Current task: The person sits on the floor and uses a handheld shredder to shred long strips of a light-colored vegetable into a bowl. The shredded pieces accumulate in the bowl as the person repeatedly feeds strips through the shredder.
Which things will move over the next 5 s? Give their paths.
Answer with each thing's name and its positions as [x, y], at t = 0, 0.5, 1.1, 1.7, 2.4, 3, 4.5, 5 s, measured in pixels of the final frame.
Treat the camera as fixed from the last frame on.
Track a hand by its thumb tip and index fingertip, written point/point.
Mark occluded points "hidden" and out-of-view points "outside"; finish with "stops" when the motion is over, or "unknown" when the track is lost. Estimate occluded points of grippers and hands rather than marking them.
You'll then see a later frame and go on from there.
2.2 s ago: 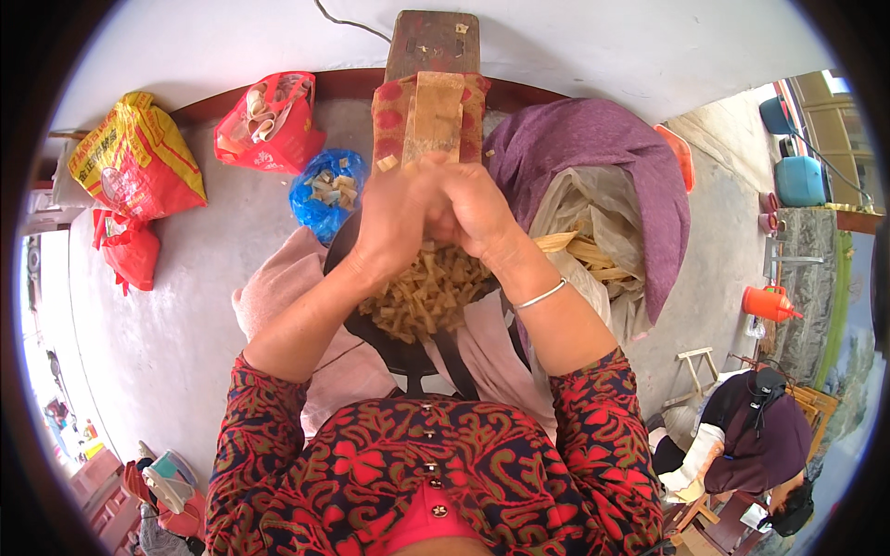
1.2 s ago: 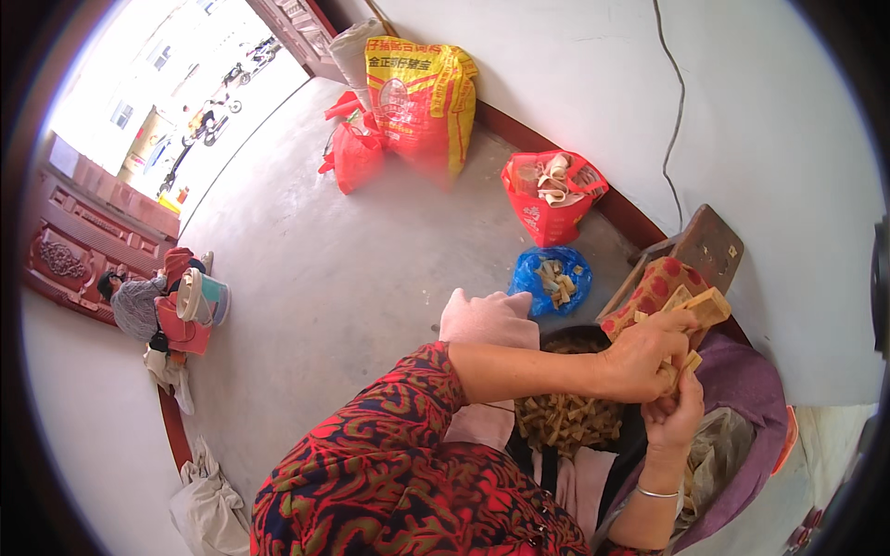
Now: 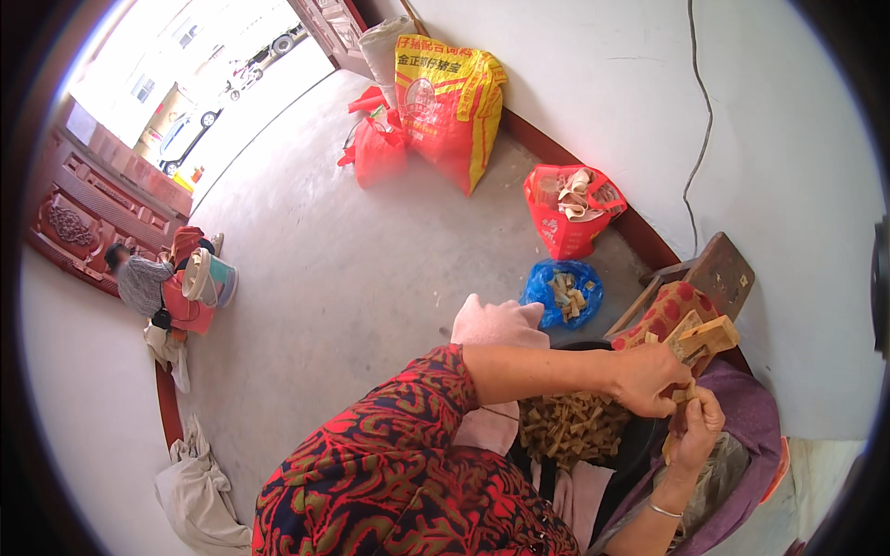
long pale yellow strip: [683, 393] [678, 400] [652, 398] [673, 375] [667, 378] [670, 396] [676, 391] [688, 355]
left hand: [671, 405]/[667, 391] [672, 373]/[638, 375] [641, 393]/[637, 383] [646, 364]/[635, 354] [649, 273]/[654, 308] [653, 377]/[678, 373] [675, 376]/[671, 357] [673, 347]/[667, 338]
right hand: [692, 397]/[684, 392] [690, 412]/[688, 414] [668, 404]/[665, 411] [680, 379]/[681, 383] [671, 404]/[651, 405] [680, 390]/[669, 394] [688, 399]/[686, 401] [699, 366]/[696, 372]

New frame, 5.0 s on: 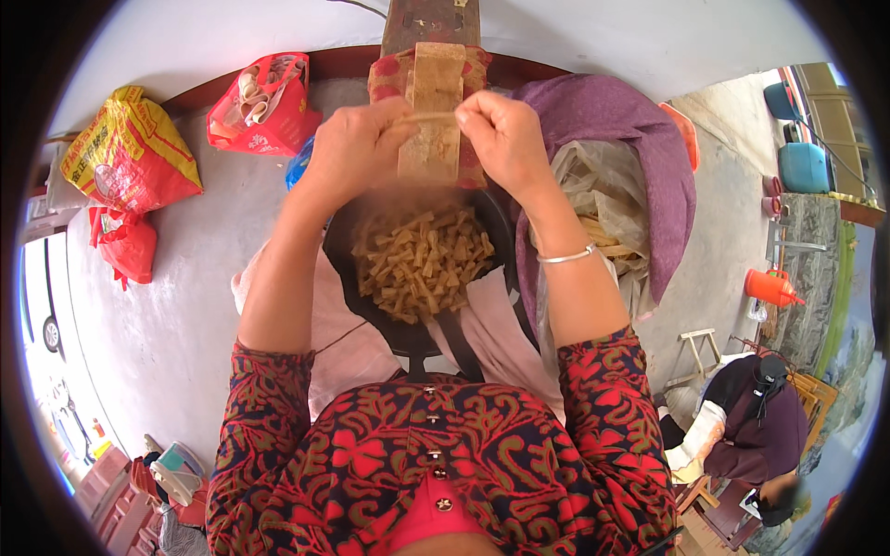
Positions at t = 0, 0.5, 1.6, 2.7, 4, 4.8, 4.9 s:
long pale yellow strip: [435, 118] [414, 144] [435, 130] [435, 157] [434, 151] [516, 203] [508, 227]
left hand: [409, 128]/[397, 126] [429, 156]/[425, 147] [407, 167]/[422, 150] [422, 172]/[409, 188] [403, 157]/[393, 149] [153, 169]/[175, 221] [74, 277]/[116, 292]
right hand: [458, 116]/[465, 124] [431, 138]/[425, 157] [438, 148]/[433, 182] [444, 170]/[433, 162] [456, 138]/[466, 143] [363, 229]/[393, 226] [363, 280]/[394, 270]

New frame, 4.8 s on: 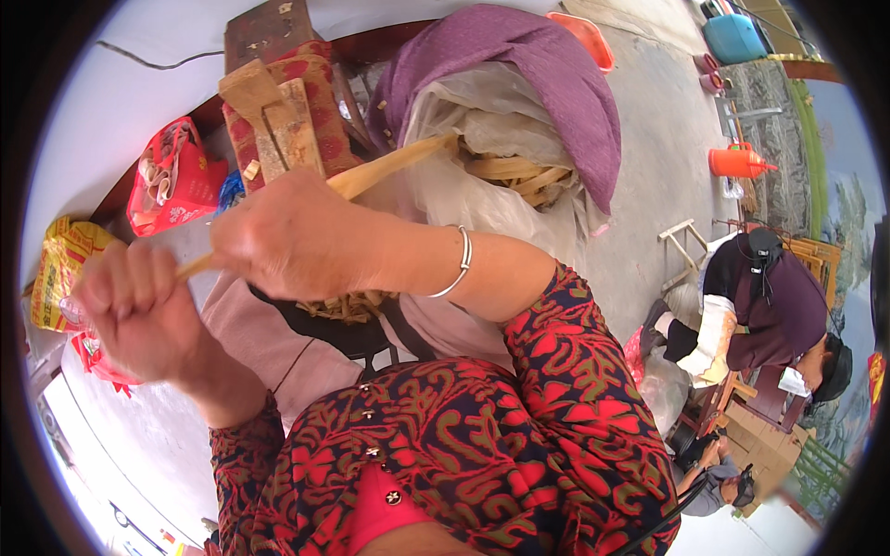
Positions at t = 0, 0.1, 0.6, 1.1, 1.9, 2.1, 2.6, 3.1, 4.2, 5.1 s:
long pale yellow strip: [364, 177] [371, 202] [384, 185] [360, 230] [278, 166] [271, 171] [278, 161] [287, 159] [310, 189] [293, 121]
left hand: [71, 303]/[101, 330] [60, 403]/[91, 401] [243, 186]/[263, 146] [240, 198]/[252, 185] [274, 183]/[276, 179] [266, 180]/[272, 206] [257, 175]/[260, 213] [272, 177]/[275, 205] [295, 216]/[283, 221] [278, 168]/[270, 163]
right hand: [230, 269]/[255, 253] [231, 317]/[256, 296] [253, 200]/[259, 192] [270, 185]/[279, 193] [284, 173]/[269, 166] [278, 175]/[271, 171] [292, 158]/[307, 169] [294, 160]/[306, 173] [322, 171]/[341, 177] [297, 116]/[307, 133]

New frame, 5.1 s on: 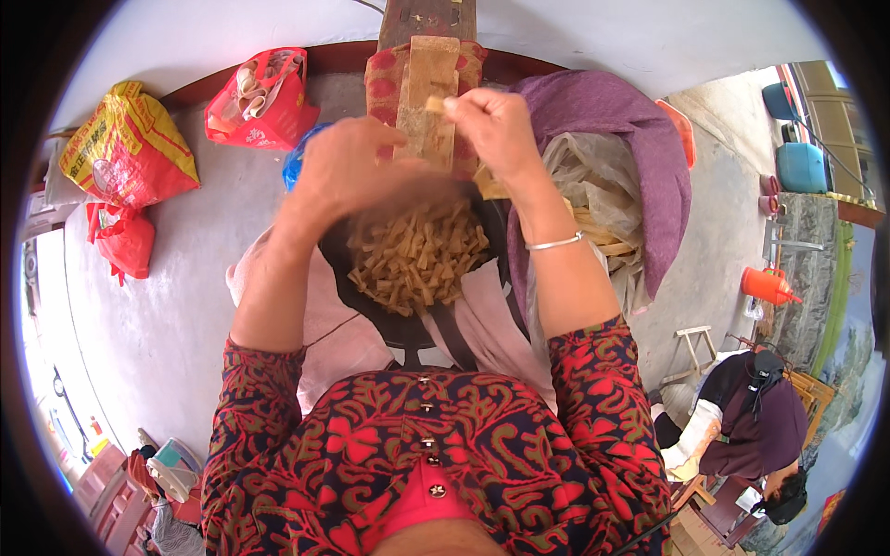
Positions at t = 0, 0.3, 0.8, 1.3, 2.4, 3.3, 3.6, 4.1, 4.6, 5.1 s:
long pale yellow strip: [439, 106] [384, 145] [534, 212] [562, 216] [427, 157] [443, 144] [551, 215] [402, 166] [429, 153] [421, 153]
left hand: [410, 142]/[398, 133] [340, 87]/[377, 105] [397, 159]/[400, 130] [390, 158]/[411, 153] [361, 147]/[356, 166] [398, 155]/[386, 153] [391, 118]/[427, 129] [328, 153]/[376, 116] [387, 156]/[408, 138] [399, 151]/[399, 142]
right hand: [446, 104]/[446, 123] [392, 144]/[386, 167] [399, 177]/[397, 164] [426, 152]/[428, 177] [459, 151]/[457, 156] [452, 133]/[459, 138] [407, 144]/[402, 168] [396, 181]/[391, 170] [424, 143]/[420, 173] [424, 168]/[420, 165]

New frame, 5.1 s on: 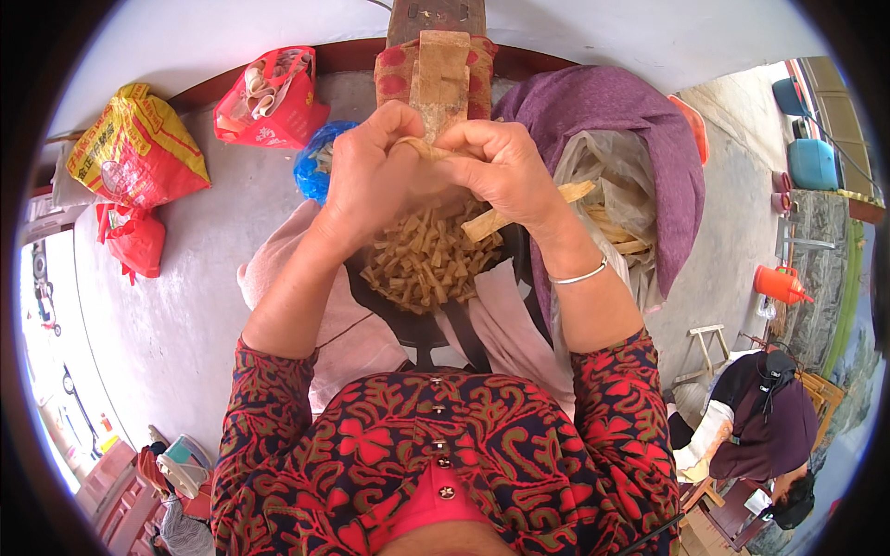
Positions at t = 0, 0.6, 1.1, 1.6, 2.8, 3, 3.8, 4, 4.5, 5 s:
long pale yellow strip: [434, 150] [442, 151] [446, 141] [482, 203] [394, 151] [385, 145] [427, 157] [429, 151] [438, 146] [452, 172]
left hand: [412, 149]/[411, 140] [424, 165]/[405, 180] [407, 142]/[381, 181] [446, 184]/[442, 157] [321, 81]/[353, 92] [283, 97]/[328, 94] [398, 149]/[415, 148] [403, 139]/[407, 145] [422, 153]/[410, 177] [434, 170]/[422, 160]
right hand: [437, 165]/[433, 162] [453, 158]/[438, 150] [466, 140]/[471, 158] [452, 161]/[467, 169] [410, 147]/[402, 173] [420, 151]/[405, 169] [437, 168]/[444, 172] [440, 171]/[436, 164] [454, 155]/[447, 155] [468, 165]/[475, 175]

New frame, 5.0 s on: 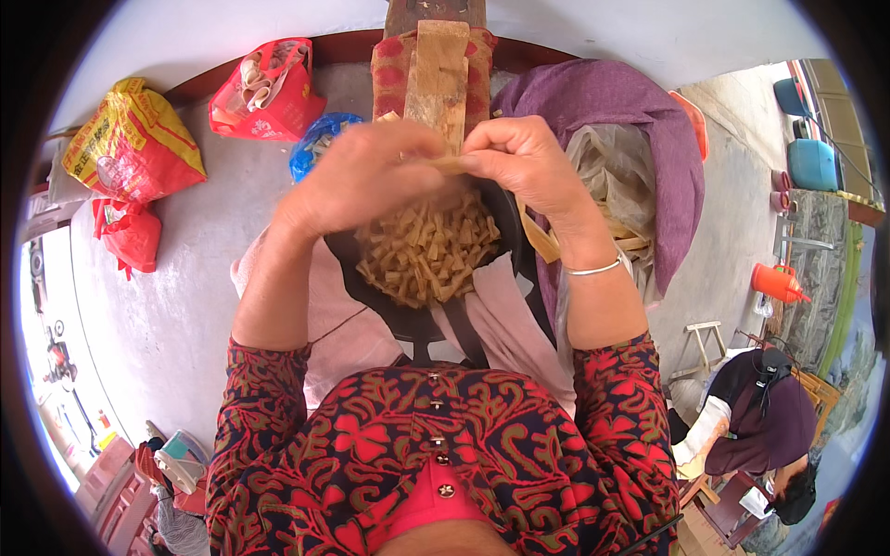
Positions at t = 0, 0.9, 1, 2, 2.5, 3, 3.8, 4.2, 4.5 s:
long pale yellow strip: [451, 164] [493, 222] [488, 222] [444, 120] [458, 143] [448, 138] [467, 147] [468, 170] [578, 147]
left hand: [433, 162]/[420, 152] [431, 117]/[452, 124] [427, 116]/[452, 122] [419, 143]/[421, 129] [434, 144]/[440, 136] [442, 161]/[437, 158] [429, 148]/[417, 129] [431, 191]/[413, 206] [356, 106]/[383, 135]
right hand: [467, 157]/[474, 168] [437, 112]/[426, 132] [435, 113]/[424, 132] [438, 135]/[433, 157] [457, 153]/[457, 140] [466, 140]/[454, 135] [492, 129]/[490, 134] [500, 145]/[497, 135] [592, 110]/[577, 89]

